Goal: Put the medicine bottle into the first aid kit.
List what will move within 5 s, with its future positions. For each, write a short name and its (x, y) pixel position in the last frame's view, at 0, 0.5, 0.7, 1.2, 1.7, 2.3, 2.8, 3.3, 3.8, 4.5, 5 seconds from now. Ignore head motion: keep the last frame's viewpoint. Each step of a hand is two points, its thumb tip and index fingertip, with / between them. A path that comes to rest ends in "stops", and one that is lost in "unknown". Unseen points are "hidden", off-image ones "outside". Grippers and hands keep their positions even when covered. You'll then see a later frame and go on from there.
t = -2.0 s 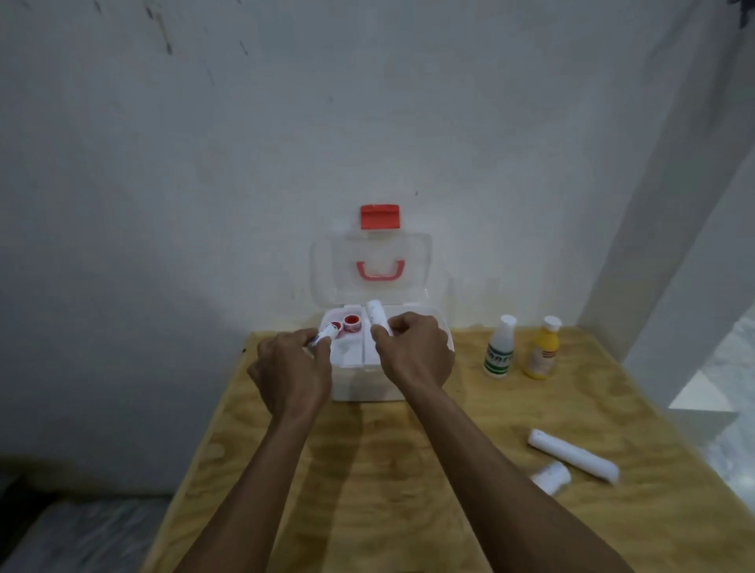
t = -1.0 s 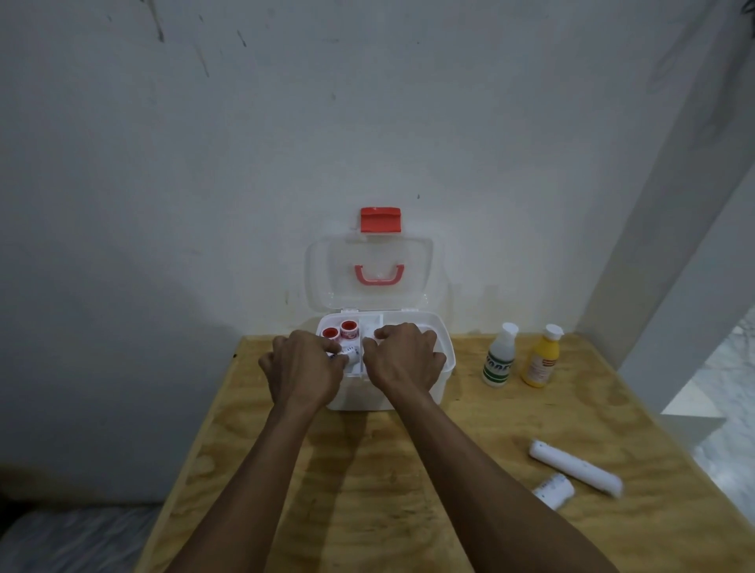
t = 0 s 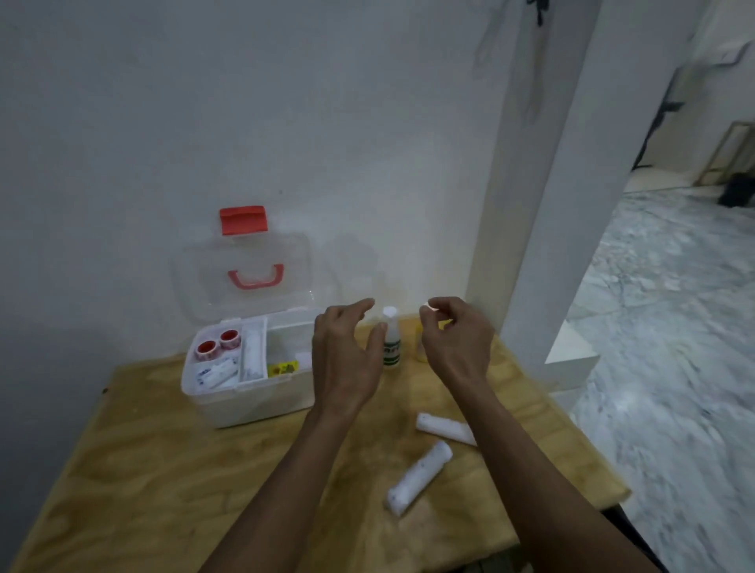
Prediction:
white bottle with green label: (390, 338) (395, 330) (396, 331) (406, 322) (293, 293) (302, 322) (303, 336) (301, 337) (299, 328) stops
yellow bottle with white cap: (425, 334) (432, 330) (431, 331) (437, 315) (335, 298) (321, 330) (320, 342) (319, 344) (320, 336) stops
left hand: (381, 325)/(372, 299) (400, 322)/(389, 303) (399, 319)/(391, 304) (405, 299)/(399, 286) (290, 263)/(282, 252) (304, 296)/(298, 282) (307, 310)/(304, 298) (304, 314)/(299, 301) (301, 301)/(294, 283) (454, 461)/(430, 448) (439, 436)/(426, 437)
right hand: (427, 304)/(428, 301) (428, 310)/(441, 294) (428, 309)/(437, 297) (440, 292)/(447, 285) (340, 266)/(345, 258) (317, 307)/(323, 297) (313, 323)/(318, 312) (312, 327)/(317, 311) (369, 324)/(373, 310) (427, 422)/(438, 408) (428, 424)/(432, 409)

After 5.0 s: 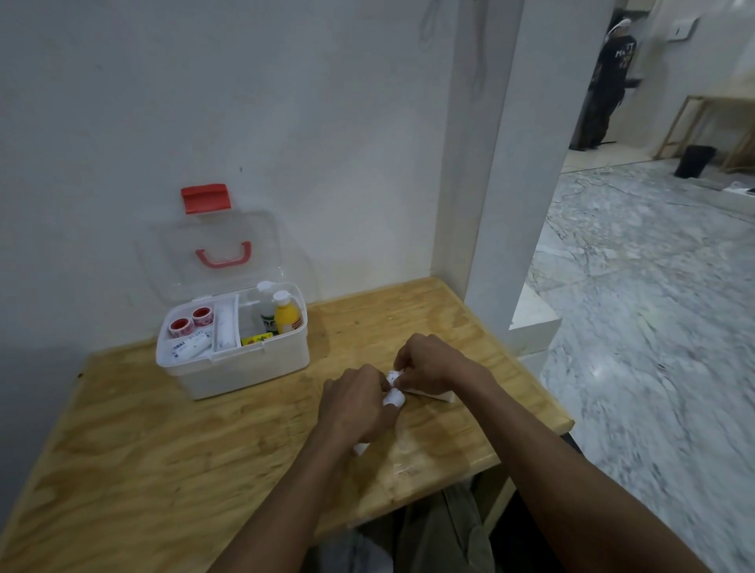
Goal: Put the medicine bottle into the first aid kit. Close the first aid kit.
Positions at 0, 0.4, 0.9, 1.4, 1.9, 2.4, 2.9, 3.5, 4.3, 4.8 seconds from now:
white wrapped gauze roll: (380, 419) (339, 385) (271, 340) (256, 305) (277, 322) (277, 324) (278, 325) (278, 325) (278, 325) hidden
white wrapped gauze roll: (421, 388) (385, 363) (314, 328) (279, 296) (288, 318) (291, 319) (293, 320) (293, 320) (293, 320) hidden
clear first aid kit lid with red handle and latch: (214, 253) (214, 253) (214, 253) (214, 253) (214, 253) (214, 253) (214, 253) (221, 248) (229, 287) (235, 311)
left hand: (400, 388)/(390, 392) (350, 359)/(347, 341) (268, 318)/(260, 306) (253, 288)/(244, 279) (277, 316)/(270, 304) (276, 320)/(272, 304) (196, 261)/(175, 250) (143, 220)/(141, 232) (160, 300)/(130, 297) (188, 328)/(162, 326)
right hand: (392, 381)/(397, 368) (370, 344)/(363, 330) (322, 305)/(324, 293) (282, 278)/(286, 268) (287, 311)/(290, 302) (291, 306)/(295, 301) (277, 240)/(283, 227) (267, 203)/(270, 203) (278, 271)/(282, 261) (266, 310)/(278, 299)

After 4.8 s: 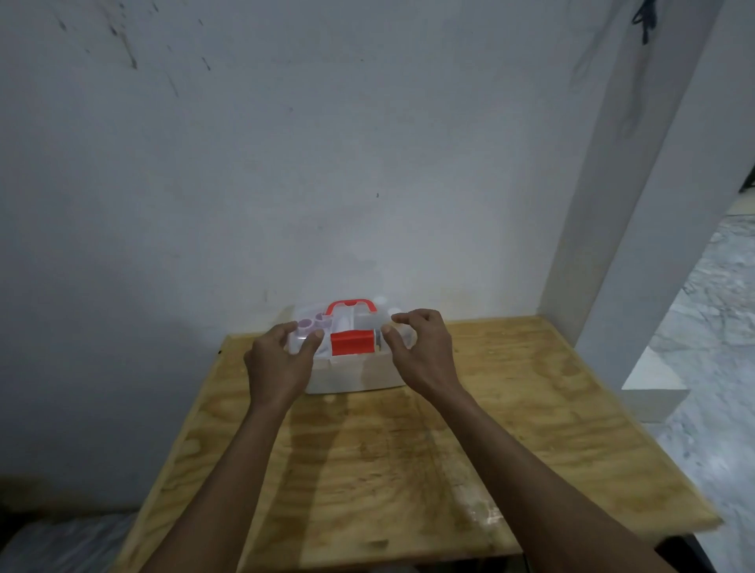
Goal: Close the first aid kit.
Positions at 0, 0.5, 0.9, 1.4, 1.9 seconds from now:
left hand: (321, 330)/(298, 323) (338, 333)/(298, 312) (350, 354)/(307, 315) (347, 356)/(310, 315) (347, 332)/(313, 300)
right hand: (386, 325)/(394, 316) (365, 332)/(381, 316) (361, 350)/(377, 316) (360, 352)/(378, 317) (360, 328)/(378, 296)

